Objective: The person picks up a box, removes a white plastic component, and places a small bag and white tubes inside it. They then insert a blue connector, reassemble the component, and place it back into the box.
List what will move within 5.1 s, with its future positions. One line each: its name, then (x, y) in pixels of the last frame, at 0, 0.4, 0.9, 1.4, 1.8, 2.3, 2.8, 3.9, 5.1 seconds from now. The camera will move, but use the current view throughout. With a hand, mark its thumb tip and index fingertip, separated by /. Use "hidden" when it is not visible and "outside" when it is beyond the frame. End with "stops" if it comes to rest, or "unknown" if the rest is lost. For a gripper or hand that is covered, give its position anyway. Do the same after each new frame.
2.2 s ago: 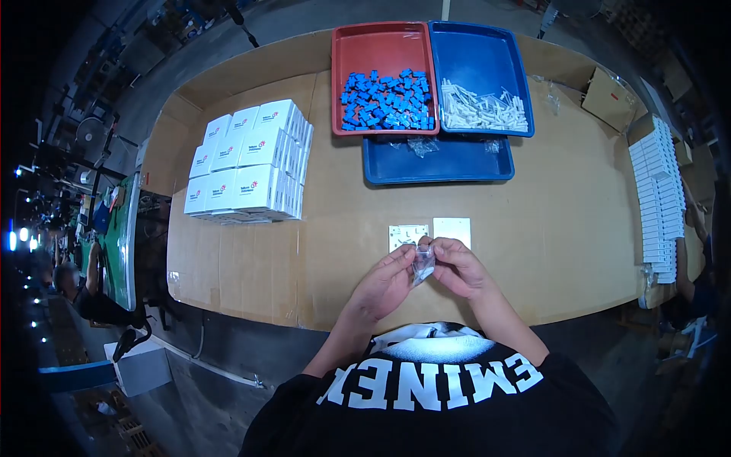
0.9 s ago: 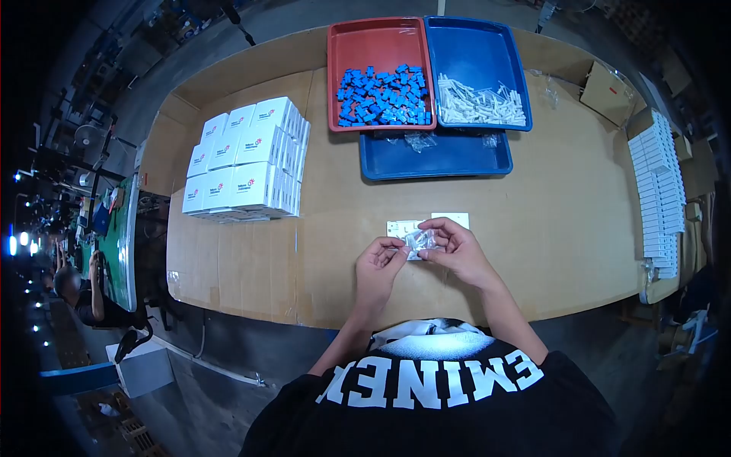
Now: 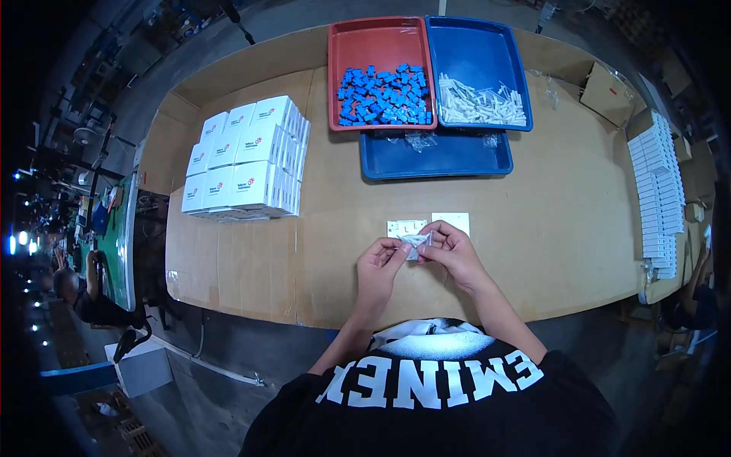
left hand: (405, 249)/(403, 244) (409, 251)/(402, 237) (405, 249)/(400, 234) (400, 250)/(390, 230) (398, 247)/(390, 230) (395, 241)/(404, 243) (408, 244)/(416, 247) (397, 245)/(396, 241) (401, 265)/(403, 249)

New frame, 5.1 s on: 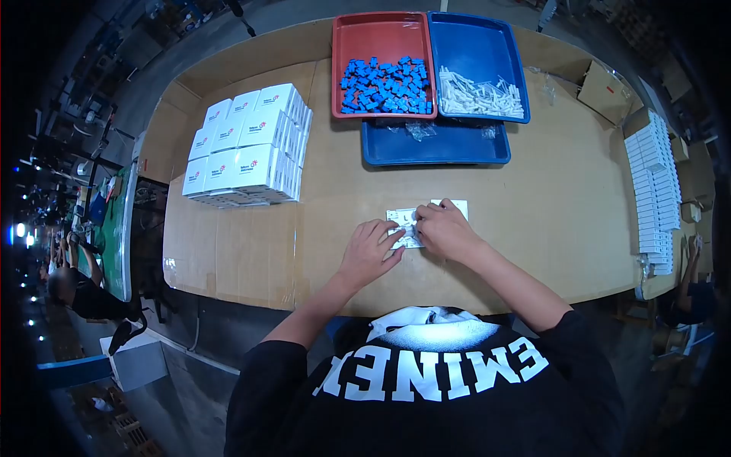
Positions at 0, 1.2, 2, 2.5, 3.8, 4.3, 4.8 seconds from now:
blue connector: hidden hidden hidden (379, 19) (414, 213) (394, 216) (397, 210)
left hand: (401, 250)/(403, 233) (403, 248)/(385, 210) (408, 253)/(389, 209) (408, 252)/(389, 211) (405, 254)/(385, 207) stops
right hand: (423, 232)/(425, 233) (421, 162)/(419, 159) (366, 66)/(361, 58) (382, 33)/(387, 24) (418, 222)/(419, 205) (396, 223)/(395, 211) (394, 234)/(394, 216)

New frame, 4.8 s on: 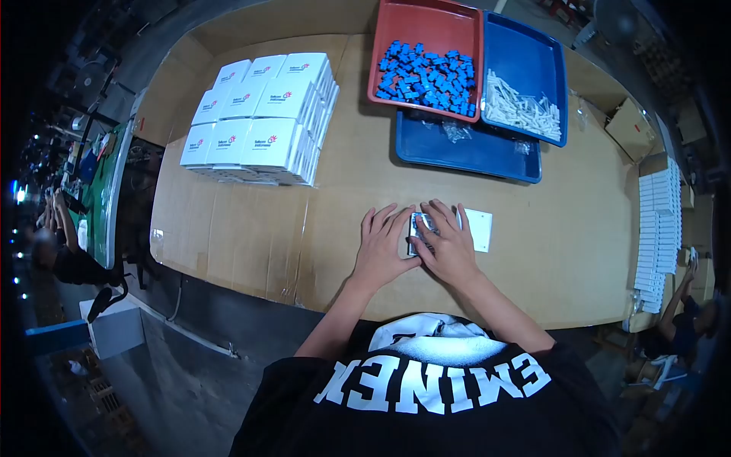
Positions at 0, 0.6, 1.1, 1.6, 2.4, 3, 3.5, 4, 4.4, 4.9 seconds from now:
small clear plastic bag of parts: (424, 232) (422, 226) (402, 245) (409, 248) (435, 263) (430, 262) (430, 263) (428, 264) (426, 264) hidden
white plastic housing base: (423, 235) (425, 226) (400, 247) (406, 251) (433, 264) (432, 264) (431, 266) (429, 266) (429, 267) (430, 274)
white plastic housing cover: (475, 230) (472, 231) (468, 237) (476, 227) (462, 238) (449, 250) (445, 251) (444, 251) (442, 252) (445, 277)
blue connector: (425, 215) (429, 208) (423, 263) (430, 265) (456, 281) (455, 280) (454, 279) (451, 280) (451, 280) hidden
left hand: (421, 258)/(413, 209) (422, 255)/(409, 212) (378, 233)/(412, 216) (385, 232)/(424, 226) (415, 239)/(455, 245) (416, 238)/(454, 239) (422, 239)/(450, 241) (419, 238)/(448, 241) (419, 239)/(448, 243) (412, 240)/(445, 244)
right hand: (418, 241)/(421, 221) (475, 253)/(476, 229) (481, 229)/(484, 219) (473, 246)/(482, 215) (471, 236)/(451, 220) (445, 260)/(433, 240) (439, 252)/(427, 245) (436, 252)/(424, 247) (433, 257)/(422, 249) (435, 307)/(430, 261)

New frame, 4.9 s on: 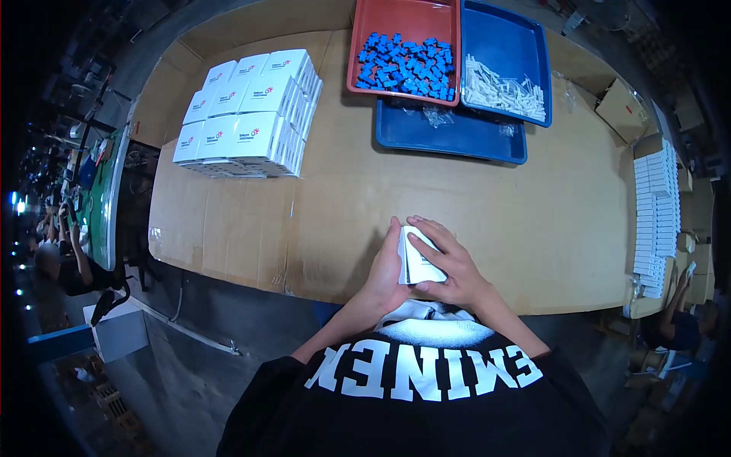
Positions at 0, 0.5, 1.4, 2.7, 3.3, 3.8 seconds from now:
white plastic housing base: (416, 258) (418, 263) (436, 249) (449, 225) (447, 235) (447, 237)
white plastic housing cover: (424, 256) (422, 261) (439, 260) (446, 239) stops
blue connector: hidden hidden hidden (430, 217) (425, 238) (424, 238)
left hand: (391, 222)/(426, 225) (391, 222)/(428, 225) (439, 258)/(441, 230) (437, 236)/(435, 206) (437, 255)/(439, 224) (438, 255)/(438, 225)
right hand: (414, 287)/(407, 239) (412, 294)/(405, 247) (454, 258)/(447, 236) (460, 235)/(457, 213) (457, 255)/(458, 228) (454, 251)/(456, 229)

